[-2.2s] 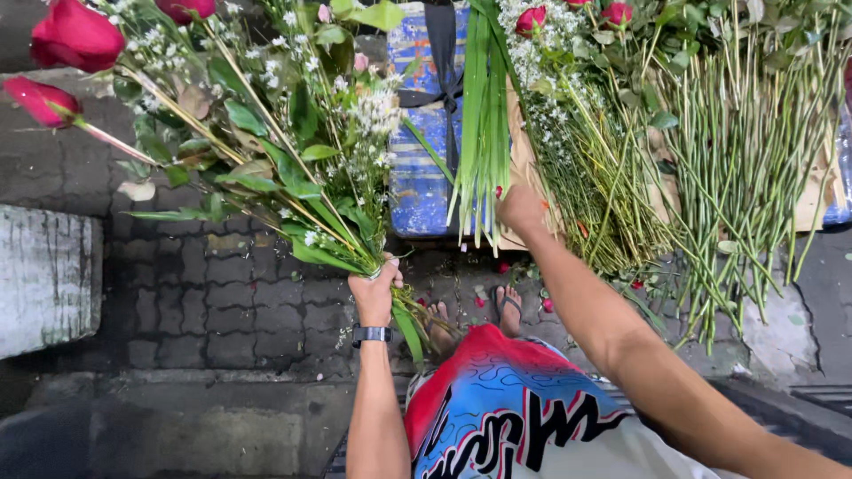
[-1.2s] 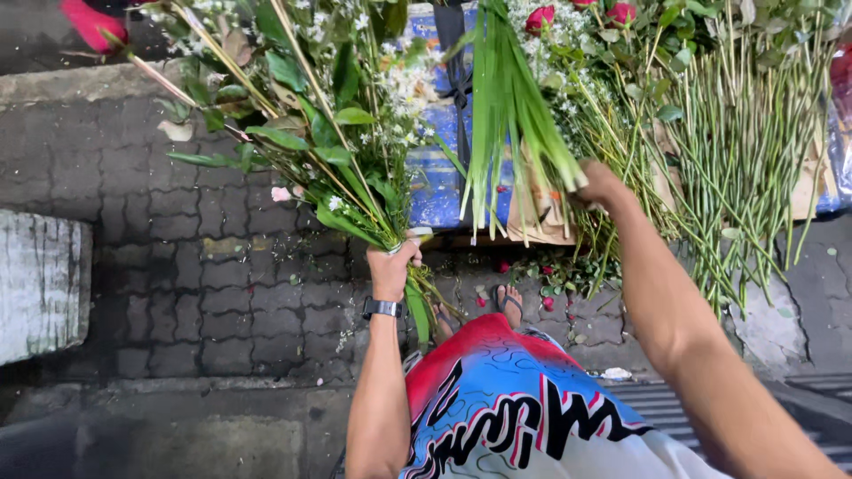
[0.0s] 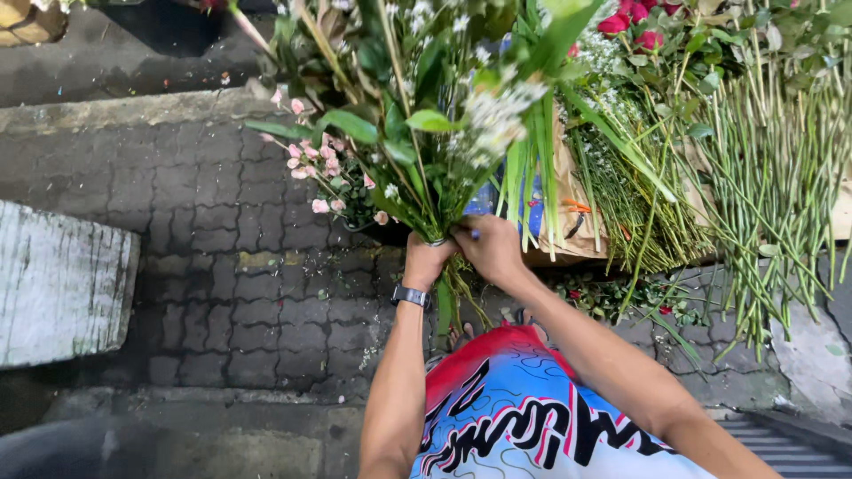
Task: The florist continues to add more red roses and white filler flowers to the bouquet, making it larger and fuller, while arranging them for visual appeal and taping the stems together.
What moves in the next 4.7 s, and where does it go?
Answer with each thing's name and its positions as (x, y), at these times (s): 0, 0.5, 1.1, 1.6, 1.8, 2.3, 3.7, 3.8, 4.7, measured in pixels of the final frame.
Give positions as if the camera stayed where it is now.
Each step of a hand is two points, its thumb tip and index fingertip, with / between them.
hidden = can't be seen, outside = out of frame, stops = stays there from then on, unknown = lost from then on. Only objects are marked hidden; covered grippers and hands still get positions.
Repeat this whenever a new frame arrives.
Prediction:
bouquet of red roses and white flowers: (406, 100) (419, 76) (449, 52) (441, 70) (428, 57) (424, 80) (410, 99) (397, 100) (456, 67)
long green leaves: (539, 73) (633, 52) (576, 100) (533, 137) (565, 183) (571, 117) hidden hidden hidden
long-stemmed red rose: hidden hidden hidden hidden hidden hidden (704, 53) (737, 41) (577, 47)
left hand: (465, 241)/(454, 225) (486, 245)/(469, 223) (532, 222)/(510, 193) (516, 237)/(508, 217) (513, 228)/(498, 204) (514, 239)/(496, 213) (491, 254)/(483, 245) (483, 254)/(479, 243) (503, 223)/(485, 205)
right hand: (452, 239)/(452, 232) (551, 192)/(510, 185) (549, 197)/(535, 197) (526, 224)/(516, 229) (520, 223)/(519, 220) (493, 232)/(494, 228) (675, 134)/(677, 136) (720, 109)/(718, 115) (524, 202)/(527, 188)

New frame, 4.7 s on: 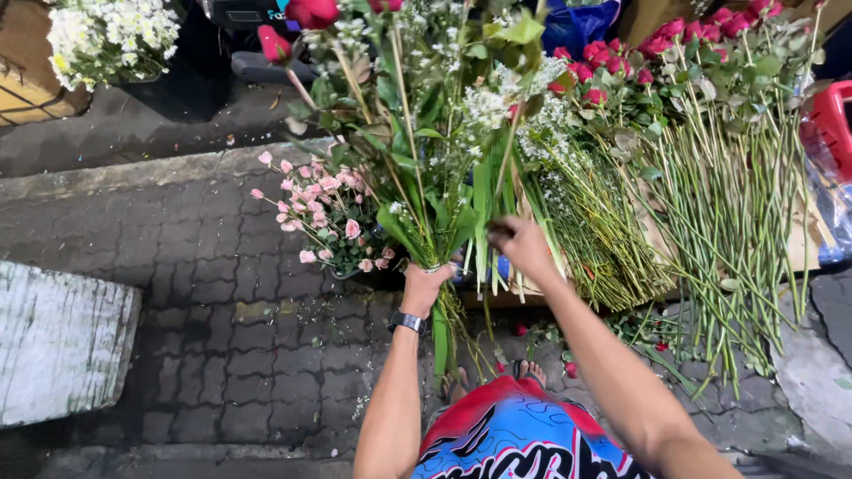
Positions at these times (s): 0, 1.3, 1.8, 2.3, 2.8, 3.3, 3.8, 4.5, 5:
bouquet of red roses and white flowers: (413, 133) (428, 131) (434, 117) (476, 119) (495, 134) (509, 142) (514, 140) (518, 143) (483, 132)
long-stemmed red rose: (515, 113) (534, 94) (529, 113) (575, 139) (592, 152) (598, 156) (614, 153) (631, 150) (593, 137)
left hand: (464, 270)/(450, 253) (480, 277)/(471, 263) (487, 278)/(483, 266) (505, 295)/(506, 281) (511, 297)/(509, 280) (524, 291)/(515, 275) (526, 290)/(516, 279) (538, 293)/(525, 285) (499, 293)/(499, 294)
right hand: (483, 249)/(485, 236) (474, 262)/(477, 266) (480, 255)/(479, 251) (504, 260)/(498, 251) (513, 271)/(507, 267) (530, 272)/(525, 277) (532, 265)/(534, 274) (540, 271)/(552, 277) (496, 266)/(496, 265)

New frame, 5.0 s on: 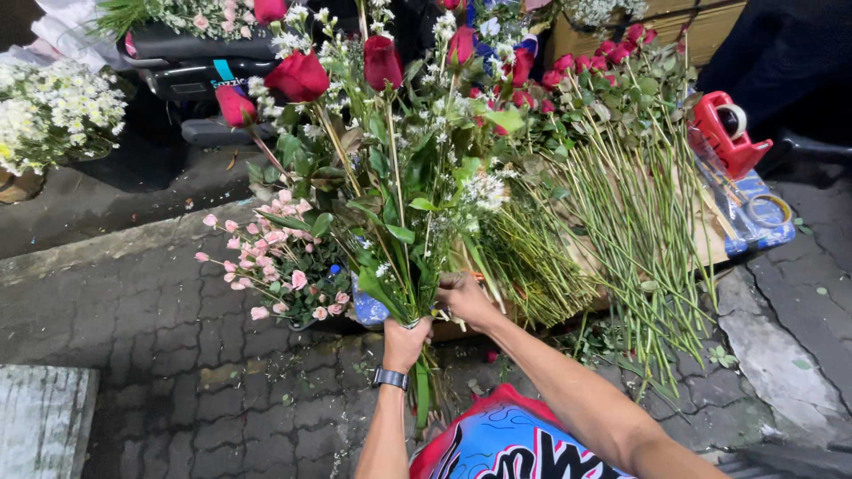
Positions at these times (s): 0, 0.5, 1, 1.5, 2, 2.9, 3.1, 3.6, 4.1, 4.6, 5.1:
bouquet of red roses and white flowers: (393, 173) (358, 149) (344, 115) (419, 202) (419, 172) (463, 214) (380, 185) (276, 210) (305, 227) (335, 224) (333, 232)
roll of clear tape: hidden hidden hidden (340, 117) (375, 332) (292, 207) (277, 320) hidden hidden hidden hidden
long-stemmed red rose: hidden hidden hidden hidden hidden hidden hidden (538, 198) (544, 193) (558, 166) (367, 232)
left hand: (431, 323)/(432, 323) (376, 304)/(376, 299) (304, 230)/(299, 209) (323, 233)/(314, 216) (372, 326)/(368, 325) (341, 285)/(342, 275) (353, 309)/(344, 298) (376, 315)/(372, 317) (420, 322)/(417, 326) (431, 306)/(436, 322) (425, 313)/(419, 320)
right hand: (419, 297)/(418, 297) (367, 311)/(386, 306) (352, 284)/(333, 282) (308, 180)/(314, 182) (359, 366)/(376, 351) (282, 303)/(276, 274) (270, 433)/(290, 427) (575, 278)/(578, 263) (573, 240)/(575, 237) (600, 215)/(602, 203) (453, 328)/(447, 334)

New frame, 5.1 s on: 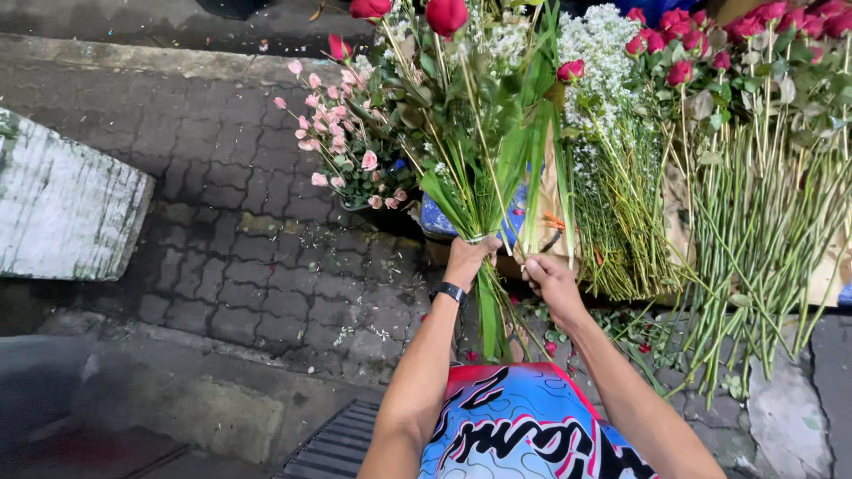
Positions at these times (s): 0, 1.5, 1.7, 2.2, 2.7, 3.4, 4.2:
white filler flower sprig: hidden hidden (618, 156) (704, 111) (532, 127) (430, 180) (417, 186)
left hand: (508, 238)/(497, 244) (510, 249)/(502, 252) (518, 252)/(512, 256) (506, 256)/(499, 256) (512, 260)/(503, 243) (520, 257)/(504, 249) (512, 258)/(504, 255)
right hand: (529, 263)/(520, 267) (701, 201)/(707, 190) (622, 226)/(627, 223) (729, 214)/(734, 195) (543, 272)/(545, 251) (505, 284)/(502, 272) (622, 253)/(640, 245)

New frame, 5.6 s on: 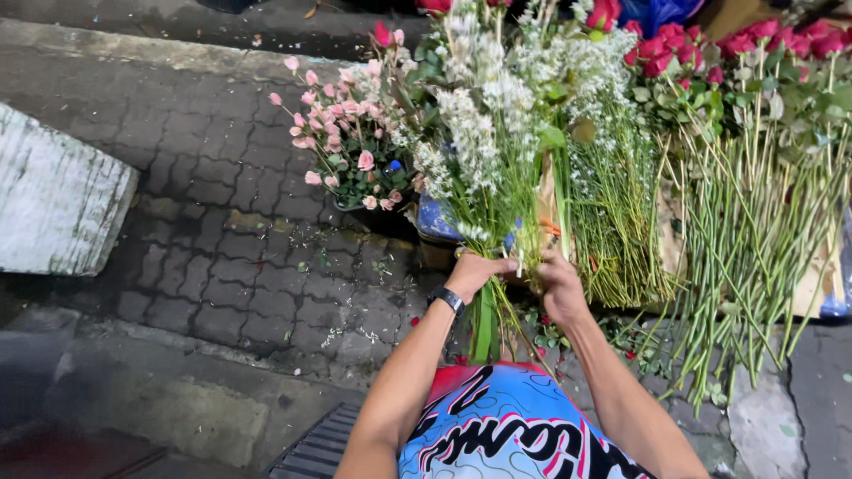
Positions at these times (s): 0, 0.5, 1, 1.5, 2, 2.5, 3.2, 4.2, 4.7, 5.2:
bouquet of red roses and white flowers: (493, 126) (501, 125) (505, 130) (492, 139) (478, 99) (459, 93) (451, 105) (462, 85) (478, 99) (463, 102)
white filler flower sprig: (499, 140) (481, 138) (472, 157) (464, 155) hidden hidden hidden hidden hidden hidden
white filler flower sprig: hidden hidden hidden hidden hidden hidden (632, 135) (478, 109) hidden hidden
left hand: (524, 267)/(509, 258) (531, 276)/(509, 267) (532, 274)/(501, 283) (509, 259)/(507, 259) (522, 223)/(507, 225) (499, 220)/(495, 234) (517, 239)/(501, 225) (494, 223)/(486, 224) (501, 241)/(495, 250) (503, 241)/(475, 260)
right hand: (537, 264)/(540, 251) (539, 249)/(541, 245) (516, 285)/(519, 280) (532, 307)/(532, 307) (511, 315)/(509, 309) (499, 301)/(498, 300) (657, 212)/(664, 213) (488, 251)/(489, 245) (547, 238)/(545, 218) (706, 221)/(692, 220)

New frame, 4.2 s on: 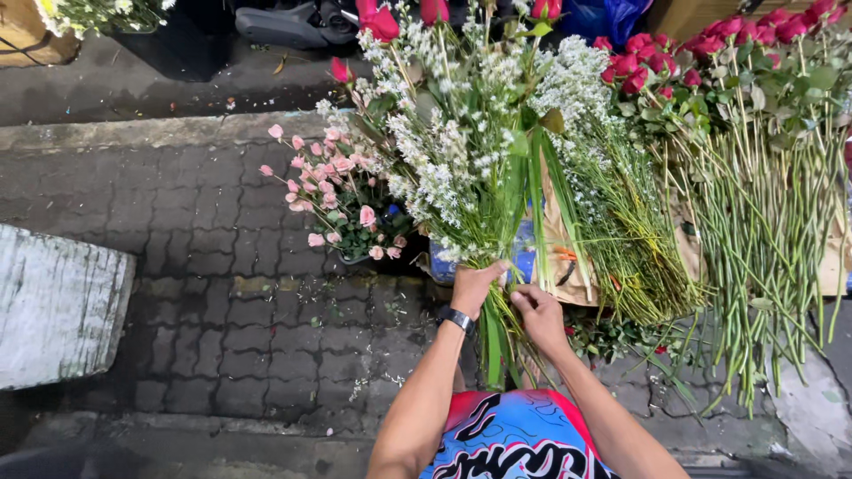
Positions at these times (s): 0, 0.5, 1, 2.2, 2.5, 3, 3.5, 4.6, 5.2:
bouquet of red roses and white flowers: (453, 140) (471, 150) (460, 159) (448, 155) (444, 156) (471, 159) (486, 157) (486, 172) (497, 168)
white filler flower sprig: hidden hidden hidden hidden (617, 156) (674, 126) (611, 166) (562, 152) hidden
white filler flower sprig: hidden hidden hidden hidden hidden hidden hidden (634, 170) (675, 174)
left hand: (511, 268)/(502, 269) (521, 284)/(515, 293) (523, 284)/(500, 310) (520, 278)/(506, 271) (506, 293)/(508, 302) (524, 291)/(523, 294) (541, 293)/(525, 278) (524, 307)/(517, 300) (535, 305)/(532, 297)
right hand: (510, 296)/(509, 290) (567, 275)/(561, 256) (728, 242)/(713, 241) (500, 248)/(504, 243) (623, 230)/(652, 210) (726, 208)/(722, 205) (523, 301)/(533, 305) (633, 248)/(662, 236) (684, 265)/(680, 252)

